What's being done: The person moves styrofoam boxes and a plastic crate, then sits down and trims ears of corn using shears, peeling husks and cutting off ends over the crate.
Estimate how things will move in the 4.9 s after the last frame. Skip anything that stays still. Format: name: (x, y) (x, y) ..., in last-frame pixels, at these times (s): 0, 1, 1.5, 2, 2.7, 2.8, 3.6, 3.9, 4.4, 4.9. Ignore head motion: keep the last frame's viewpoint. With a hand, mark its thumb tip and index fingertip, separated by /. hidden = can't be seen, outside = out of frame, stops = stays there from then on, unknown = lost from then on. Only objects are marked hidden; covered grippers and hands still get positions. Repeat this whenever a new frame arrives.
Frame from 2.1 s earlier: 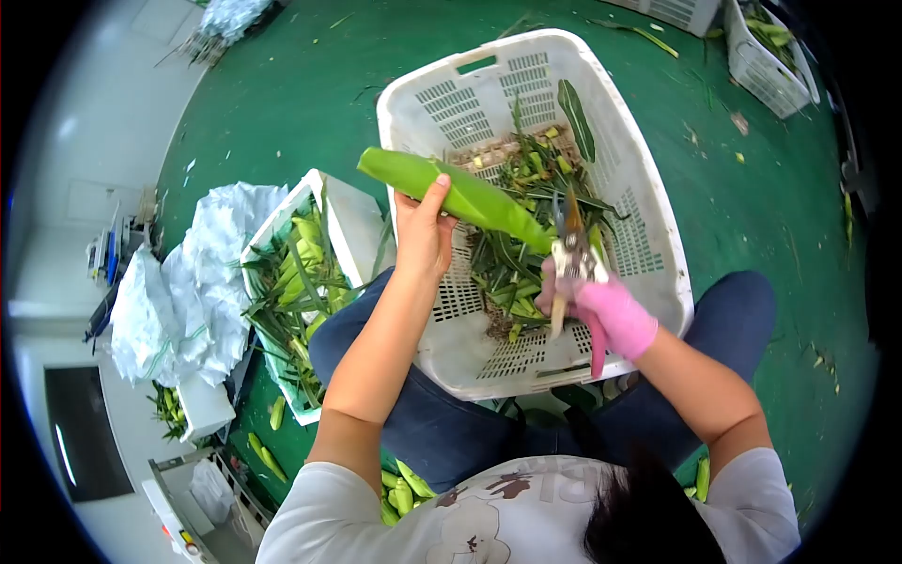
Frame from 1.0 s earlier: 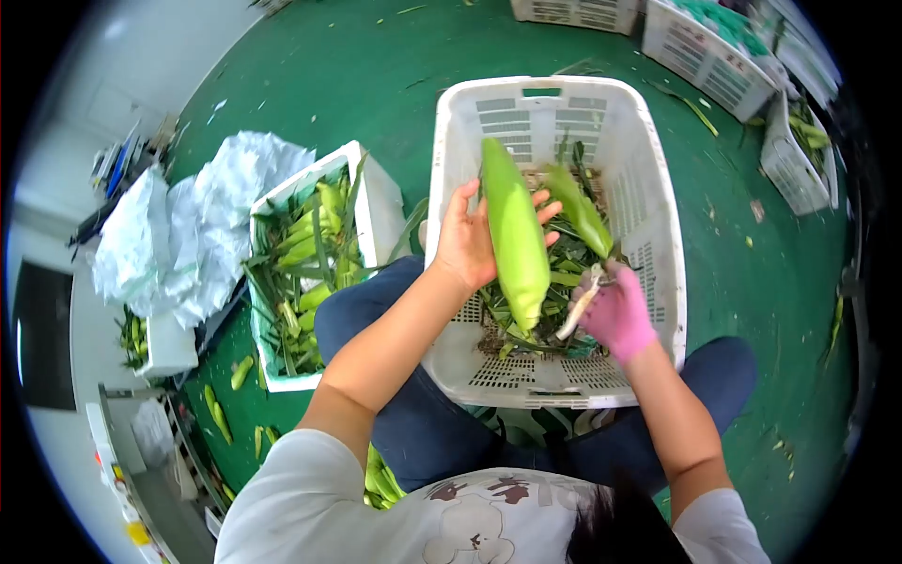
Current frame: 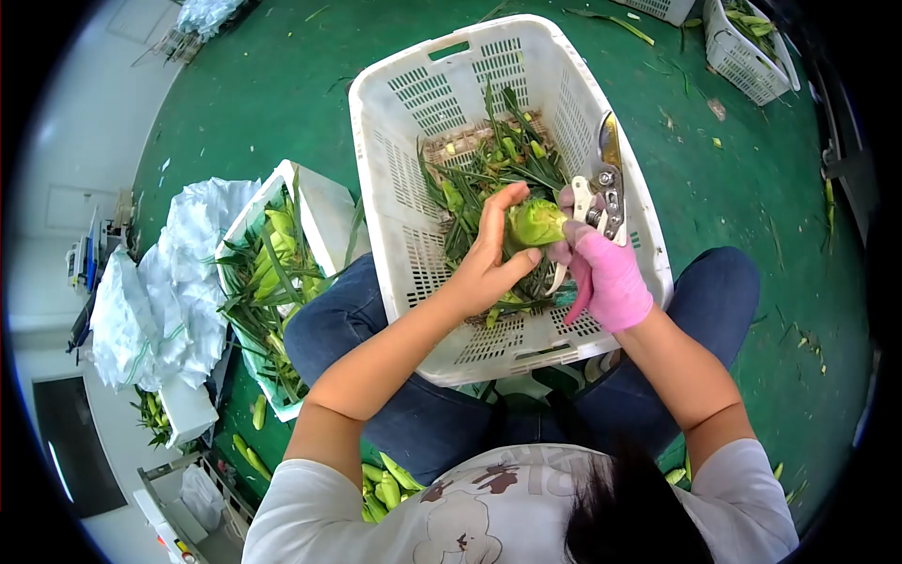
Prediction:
pruning shears with pink handle: (606, 200) (614, 190) (575, 199) (553, 234) (547, 215) (540, 207) (571, 202) (604, 163) (526, 246) (529, 234)
ear of corn in green husk: (536, 223) (537, 221) (238, 414) hidden hidden hidden hidden hidden hidden hidden
pale green ear of corn: hidden hidden hidden hidden (278, 170) (332, 136) (503, 207) (522, 219) (399, 184) (422, 198)
left hand: (534, 247)/(521, 202) (490, 202)/(550, 267) (241, 426)/(251, 415) (240, 411)/(234, 409) (292, 193)/(268, 188) (336, 183)/(306, 148) (502, 248)/(479, 199) (510, 233)/(514, 205) (417, 179)/(412, 165) (415, 188)/(434, 180)
right hand: (572, 229)/(564, 202) (593, 220)/(572, 189) (561, 230)/(550, 208) (548, 260)/(539, 245) (533, 245)/(534, 221) (518, 241)/(527, 191) (551, 208)/(550, 206) (580, 184)/(576, 166) (522, 275)/(499, 254) (514, 266)/(509, 253)

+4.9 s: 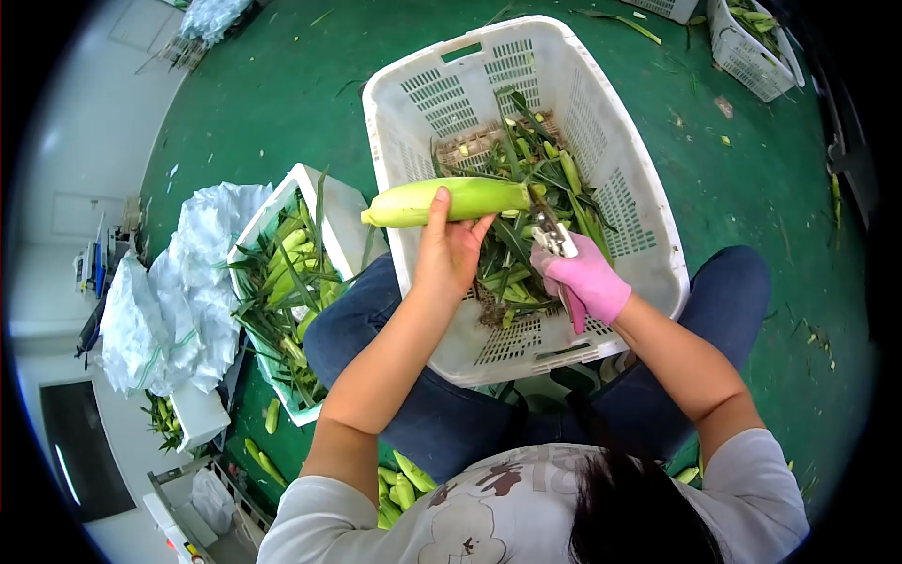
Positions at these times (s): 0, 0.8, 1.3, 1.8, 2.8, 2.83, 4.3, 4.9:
pruning shears with pink handle: (552, 235) (576, 217) (603, 205) (586, 220) (627, 298) (625, 289) (626, 200) (583, 222)
pale green ear of corn: (445, 200) (481, 210) (541, 227) (535, 230) (272, 447) (291, 473) hidden hidden
long ear of corn in green husk: hidden hidden hidden hidden hidden hidden (478, 197) (497, 250)
left hand: (440, 190)/(456, 182) (451, 194)/(485, 193) (517, 225)/(522, 260) (522, 234)/(522, 245) (275, 448)/(285, 449) (287, 467)/(296, 468) (471, 178)/(470, 170) (503, 210)/(529, 234)
right hand: (539, 267)/(533, 255) (549, 236)/(537, 229) (570, 229)/(566, 211) (556, 240)/(555, 222) (604, 332)/(602, 339) (606, 324)/(600, 329) (614, 235)/(615, 191) (579, 252)/(577, 210)

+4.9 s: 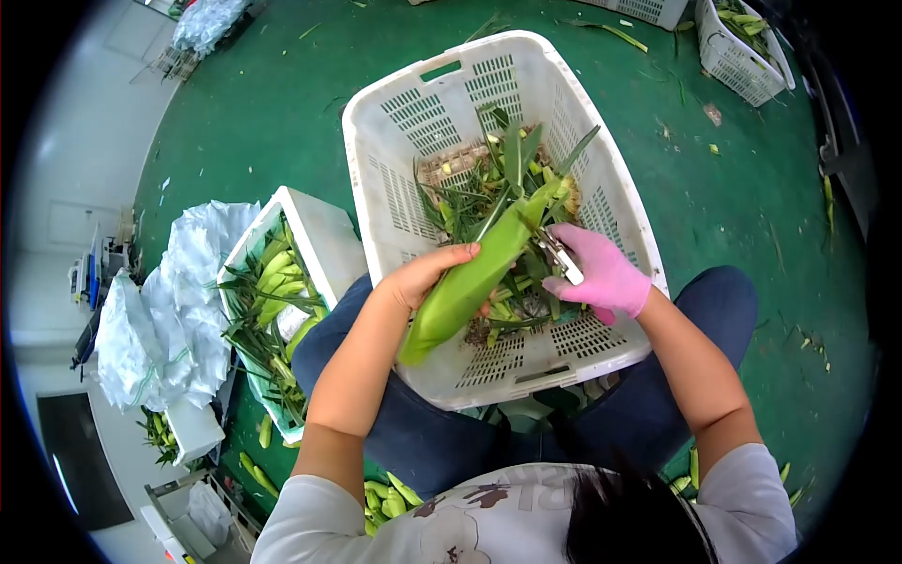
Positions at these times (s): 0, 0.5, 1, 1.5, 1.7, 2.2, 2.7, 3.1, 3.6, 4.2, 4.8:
pruning shears with pink handle: (555, 254) (544, 284) (555, 265) (478, 362) (559, 267) (584, 251) (597, 231) (550, 260) (544, 251) (594, 225) (578, 248)
long ear of corn in green husk: (469, 282) (482, 272) (481, 308) (532, 263) (509, 240) (497, 269) (465, 272) (443, 244) (447, 231) (431, 245) (505, 261)
left hand: (474, 243)/(503, 264) (472, 255)/(498, 257) (493, 263)/(496, 276) (478, 267)/(488, 258) (493, 255)/(511, 233) (468, 242)/(518, 271) (449, 242)/(505, 246) (399, 217)/(464, 219) (417, 232)/(437, 193) (396, 214)/(431, 195) (507, 275)/(504, 236)
right hand: (550, 286)/(550, 241) (535, 321)/(518, 292) (540, 293)/(550, 238) (511, 347)/(509, 338) (548, 287)/(555, 232) (569, 274)/(572, 215) (570, 253)/(576, 227) (536, 293)/(541, 262) (525, 285)/(514, 271) (565, 260)/(569, 220) (550, 273)/(541, 259)

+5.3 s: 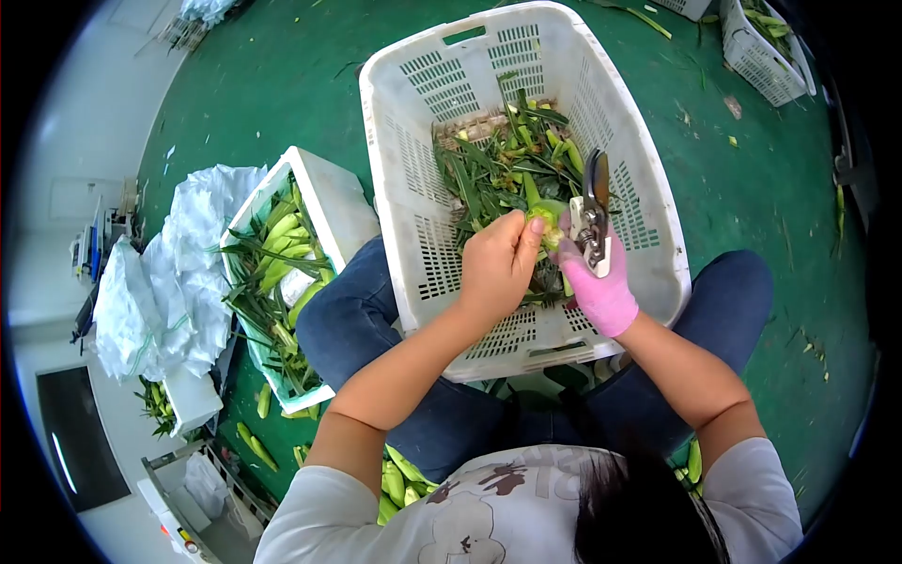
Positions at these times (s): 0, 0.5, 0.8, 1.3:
pruning shears with pink handle: (592, 226) (561, 285) (526, 351) (572, 267)
long ear of corn in green husk: (547, 226) (583, 249) (494, 187) hidden
left hand: (539, 227)/(525, 249) (515, 224)/(562, 256) (452, 233)/(496, 227) (298, 523)/(298, 509)
right hand: (566, 244)/(568, 219) (572, 322)/(564, 264) (547, 383)/(547, 332) (577, 284)/(561, 276)

